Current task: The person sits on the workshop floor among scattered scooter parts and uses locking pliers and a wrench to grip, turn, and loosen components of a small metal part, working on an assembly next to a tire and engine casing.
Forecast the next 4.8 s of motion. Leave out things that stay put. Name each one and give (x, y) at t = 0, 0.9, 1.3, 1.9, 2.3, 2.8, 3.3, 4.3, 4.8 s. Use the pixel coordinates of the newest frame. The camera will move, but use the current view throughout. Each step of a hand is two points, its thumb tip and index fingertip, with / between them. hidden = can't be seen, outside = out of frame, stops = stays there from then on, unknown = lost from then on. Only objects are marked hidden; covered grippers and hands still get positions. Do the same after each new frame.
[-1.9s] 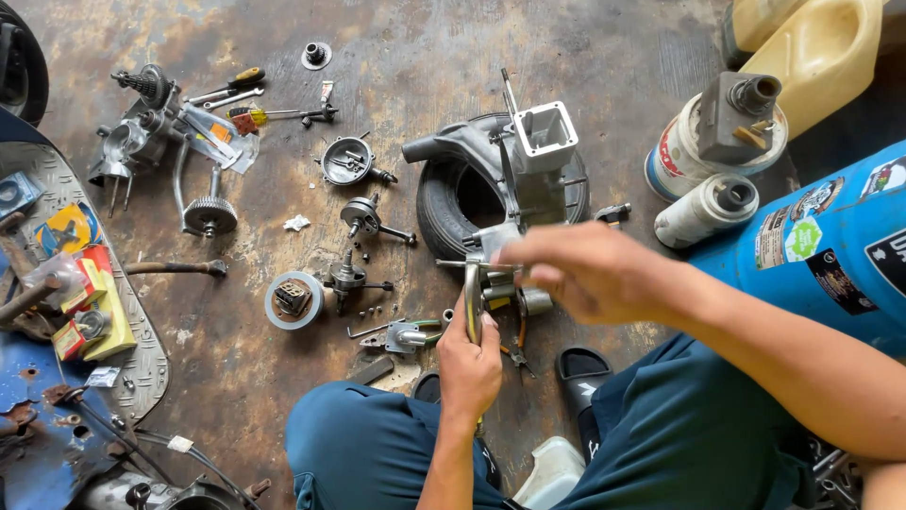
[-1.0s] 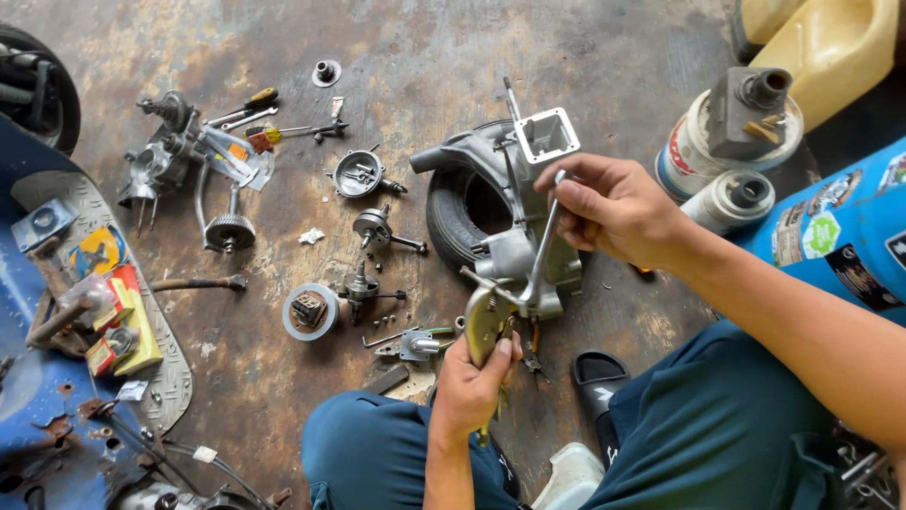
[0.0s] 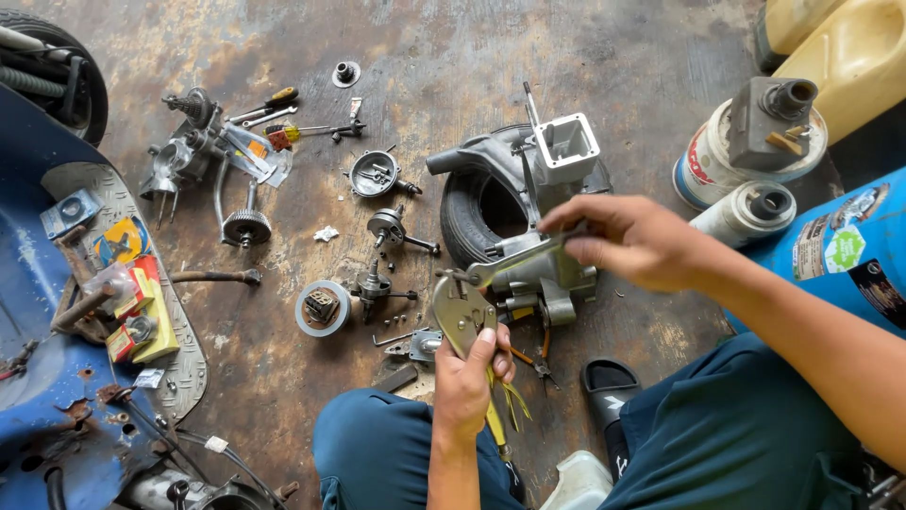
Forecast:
locking pliers: (477, 340) (465, 331) (458, 333) (468, 339) (469, 340) (456, 335) (450, 332) (472, 339) (475, 340)
silver open-end wrench: (531, 254) (500, 318) (550, 251) (539, 286) (538, 305) (577, 236) (545, 205) (511, 319) (505, 324)
long metal stud with nut: (459, 276) (456, 270) (451, 284) (467, 290) (468, 291) (451, 285) (441, 281) stops
left hand: (492, 334)/(493, 310) (483, 329)/(489, 324) (473, 332)/(452, 295) (481, 335)/(458, 297) (482, 336)/(459, 298) (475, 334)/(477, 322) (470, 330)/(478, 328) (484, 331)/(495, 323) (488, 333)/(478, 294)
right hand: (575, 254)/(544, 230) (537, 365)/(508, 362) (532, 260)/(520, 260) (508, 313)/(506, 275) (518, 299)/(526, 286) (570, 230)/(543, 239) (575, 211)/(556, 200) (507, 316)/(505, 323) (503, 322)/(500, 327)

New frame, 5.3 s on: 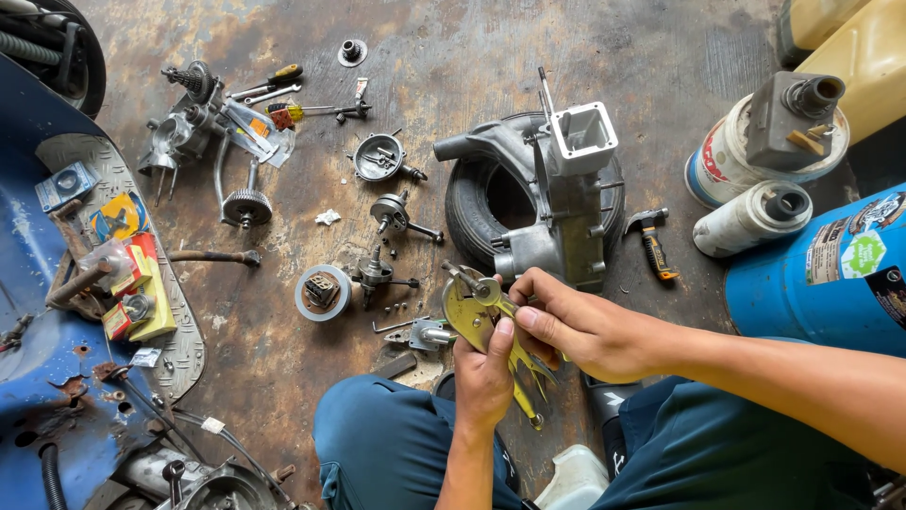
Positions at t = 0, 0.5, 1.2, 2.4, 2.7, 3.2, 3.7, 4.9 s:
locking pliers: (491, 331) (491, 333) (510, 334) (484, 322) (477, 326) (471, 319) (509, 320) (488, 318)
silver open-end wrench: (524, 316) (524, 316) (603, 268) (519, 318) (536, 313) (527, 320) (605, 238) (525, 311)
long metal stud with nut: (464, 276) (466, 278) (523, 287) (477, 265) (473, 271) (468, 264) (524, 276) (479, 263)
left hand: (508, 326)/(502, 288) (508, 327)/(505, 290) (534, 344)/(544, 324) (505, 323)/(512, 323) (498, 327)/(506, 333) (493, 322)/(502, 327) (516, 324)/(510, 280) (509, 320)/(519, 319)
right hand: (526, 316)/(519, 319) (525, 316)/(519, 321) (632, 258)/(623, 220) (546, 387)/(535, 379) (565, 357)/(558, 350) (553, 387)/(544, 380) (636, 176)/(612, 195) (533, 385)/(532, 358)

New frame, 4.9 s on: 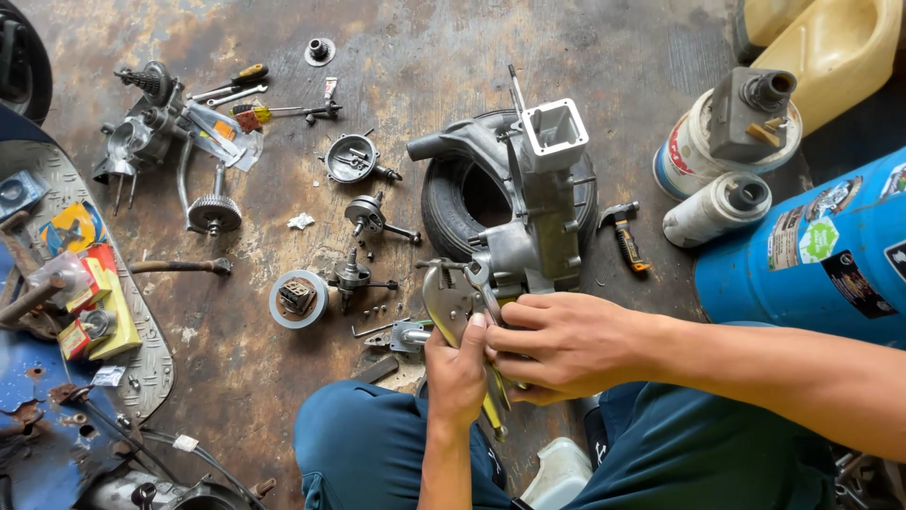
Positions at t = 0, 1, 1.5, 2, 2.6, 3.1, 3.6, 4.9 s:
locking pliers: (459, 320) (506, 337) (471, 318) (460, 318) (461, 324) (469, 332) (430, 313) (475, 317)
silver open-end wrench: (494, 312) (562, 242) (514, 310) (513, 297) (559, 258) (528, 255) (484, 308) (527, 285)
long metal stud with nut: (447, 265) (522, 288) (470, 268) (455, 264) (470, 276) (458, 278) (418, 267) (480, 272)
left hand: (479, 321)/(490, 320) (526, 350)/(539, 335) (495, 323)/(495, 304) (485, 323)/(477, 281) (471, 325)/(461, 281) (494, 331)/(500, 331) (450, 313)/(427, 288) (483, 333)/(467, 278)
right hand: (505, 386)/(503, 358) (558, 195)/(529, 177) (518, 381)/(501, 375) (540, 339)/(529, 337) (554, 244)/(545, 244) (533, 220)/(524, 233) (512, 368)/(492, 361) (516, 332)/(521, 339)

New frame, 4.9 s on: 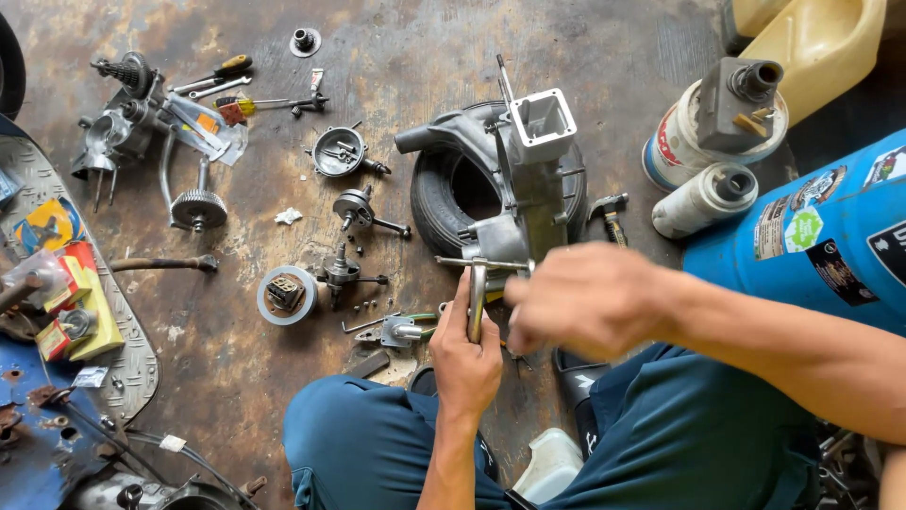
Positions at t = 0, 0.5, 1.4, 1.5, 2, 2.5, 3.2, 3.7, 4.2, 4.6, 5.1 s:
locking pliers: (476, 309) (478, 318) (475, 318) (476, 318) (472, 323) (466, 316) (469, 317) (472, 330) (467, 322) (468, 312) (486, 334)
silver open-end wrench: (531, 276) (561, 225) (569, 231) (595, 231) (561, 227) (564, 290) (564, 322) (585, 199) (535, 265) (564, 277) (567, 272)
long metal stud with nut: (481, 264) (487, 276) (481, 275) (485, 275) (479, 284) (471, 272) (473, 279) (479, 296) (468, 284) (469, 271) (467, 263)
left hand: (483, 325)/(468, 270) (488, 324)/(474, 273) (487, 320)/(477, 276) (485, 325)/(474, 277) (484, 323)/(470, 280) (482, 316)/(466, 276) (483, 320)/(472, 279) (484, 328)/(472, 282) (479, 317)/(463, 273) (488, 317)/(488, 300) (482, 309)/(500, 297)
right hand: (520, 324)/(525, 331) (571, 159)/(560, 204) (564, 230)/(563, 248) (611, 201)/(588, 226) (569, 172)/(559, 210) (552, 315)/(534, 295) (523, 340)/(539, 318) (595, 148)/(572, 189) (521, 296)/(529, 296) (531, 286)/(521, 242) (574, 272)/(547, 266)

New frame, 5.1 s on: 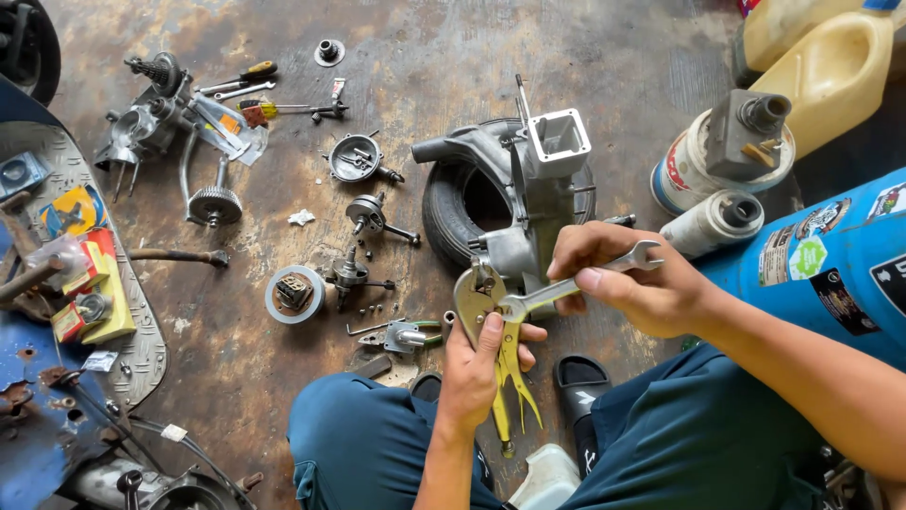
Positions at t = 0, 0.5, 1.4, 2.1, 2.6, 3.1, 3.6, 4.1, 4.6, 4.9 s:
locking pliers: (495, 340) (494, 339) (488, 324) (471, 314) (478, 321) (460, 320) (483, 325) (461, 316) (475, 332) (495, 342)
silver open-end wrench: (582, 280) (555, 262) (557, 237) (523, 331) (572, 234) (541, 351) (576, 232) (524, 338) (610, 229) (566, 237)
long metal stud with nut: (480, 269) (480, 274) (495, 280) (478, 269) (488, 283) (467, 279) (491, 288) (466, 275) (465, 273) (490, 283)
left hand: (493, 316)/(510, 305) (491, 315)/(509, 312) (504, 323)/(505, 305) (488, 310)/(470, 278) (490, 316)/(477, 282) (475, 315)/(458, 281) (492, 323)/(476, 284) (477, 314)/(458, 282) (484, 318)/(499, 319) (498, 324)/(514, 325)
right hand: (588, 281)/(562, 275) (566, 265)/(548, 254) (566, 227)/(559, 228) (523, 348)/(509, 343) (574, 206)/(561, 227) (530, 363)/(517, 351) (585, 203)/(565, 229) (529, 349)/(526, 349) (619, 214)/(597, 230) (575, 222)/(551, 236)

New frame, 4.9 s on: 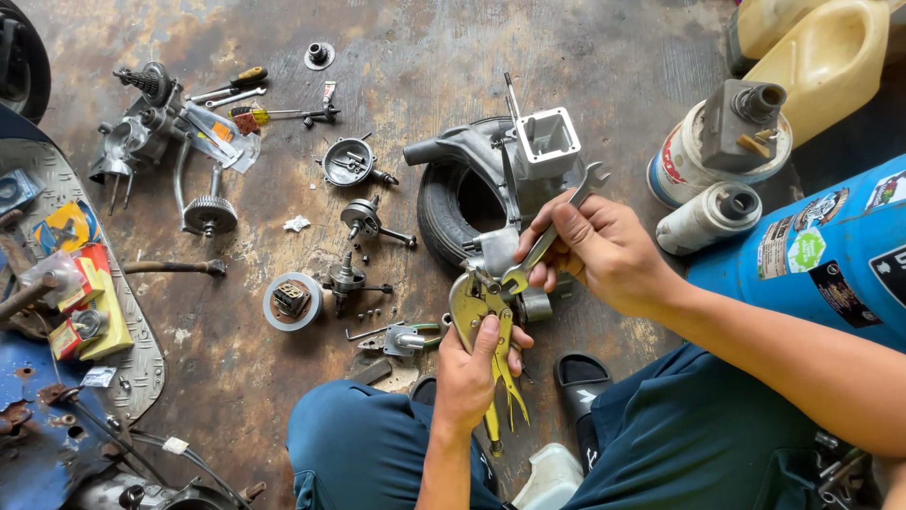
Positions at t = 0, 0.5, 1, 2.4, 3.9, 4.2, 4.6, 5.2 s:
locking pliers: (490, 337) (488, 332) (485, 318) (469, 320) stops
silver open-end wrench: (555, 229) (544, 231) (557, 227) (558, 228) (505, 300) (503, 303) (489, 299) (544, 276)
long metal stud with nut: (483, 278) (484, 276) (496, 279) (482, 279) (461, 269) (460, 266) (450, 267) (474, 278)
left hand: (492, 319)/(508, 319) (495, 321)/(508, 320) (502, 320)/(496, 293) (495, 320)/(497, 310) (479, 316)/(479, 314) (480, 315)/(489, 314) (472, 314)/(482, 305) (483, 324)/(489, 328)
right hand: (564, 214)/(540, 229) (549, 217)/(533, 231) (544, 233)/(538, 243) (555, 211)/(546, 234) (524, 335)/(491, 322) (530, 370)/(492, 361) (495, 345)/(475, 342) (565, 289)/(535, 281)

